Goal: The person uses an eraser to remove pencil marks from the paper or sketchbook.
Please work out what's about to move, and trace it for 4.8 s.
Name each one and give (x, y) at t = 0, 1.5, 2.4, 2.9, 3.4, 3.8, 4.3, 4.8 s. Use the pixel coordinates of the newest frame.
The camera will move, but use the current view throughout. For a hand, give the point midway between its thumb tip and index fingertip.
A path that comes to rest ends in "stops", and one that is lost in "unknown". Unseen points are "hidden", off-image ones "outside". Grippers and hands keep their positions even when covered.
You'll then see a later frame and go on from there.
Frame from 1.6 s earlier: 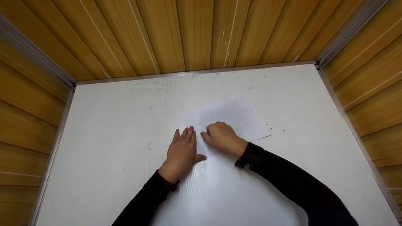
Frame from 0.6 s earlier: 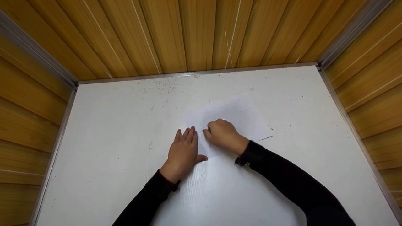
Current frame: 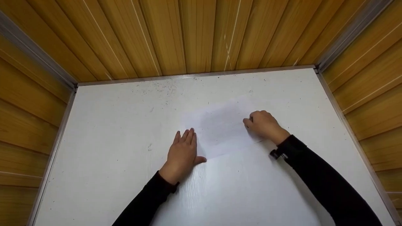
small dark eraser: (251, 119) (207, 137) (212, 137) (257, 122) (208, 138) (255, 125) (210, 138) (259, 122)
right hand: (250, 126) (213, 144) (217, 144) (258, 129) (214, 146) (255, 133) (214, 146) (256, 128)

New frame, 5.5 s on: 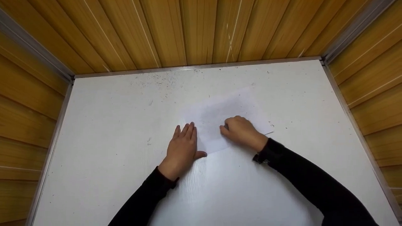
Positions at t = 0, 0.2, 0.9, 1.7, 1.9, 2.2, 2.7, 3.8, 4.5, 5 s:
small dark eraser: (227, 126) (254, 119) (211, 123) (205, 119) (210, 118) (259, 107) (201, 117) (203, 114) (236, 102) (221, 103)
right hand: (230, 133) (253, 126) (214, 131) (210, 127) (215, 125) (256, 114) (207, 123) (208, 120) (237, 110) (224, 109)

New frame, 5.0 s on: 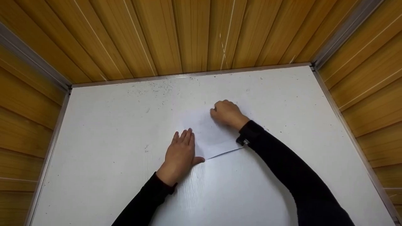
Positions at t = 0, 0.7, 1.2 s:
small dark eraser: (216, 109) (197, 112) (248, 100)
right hand: (219, 115) (202, 116) (247, 107)

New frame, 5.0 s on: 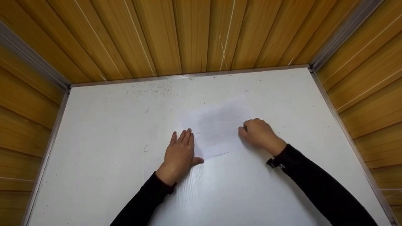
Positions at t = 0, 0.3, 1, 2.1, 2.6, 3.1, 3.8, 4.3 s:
small dark eraser: (245, 128) (207, 141) (212, 139) (207, 142) (246, 127) (221, 134) (199, 127) (240, 116)
right hand: (246, 135) (212, 147) (216, 145) (212, 147) (245, 134) (221, 142) (204, 133) (240, 123)

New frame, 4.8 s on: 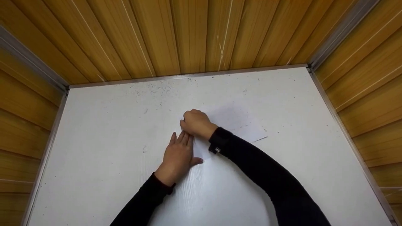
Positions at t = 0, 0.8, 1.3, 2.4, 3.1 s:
small dark eraser: hidden (192, 117) (217, 109) (262, 101) (264, 108)

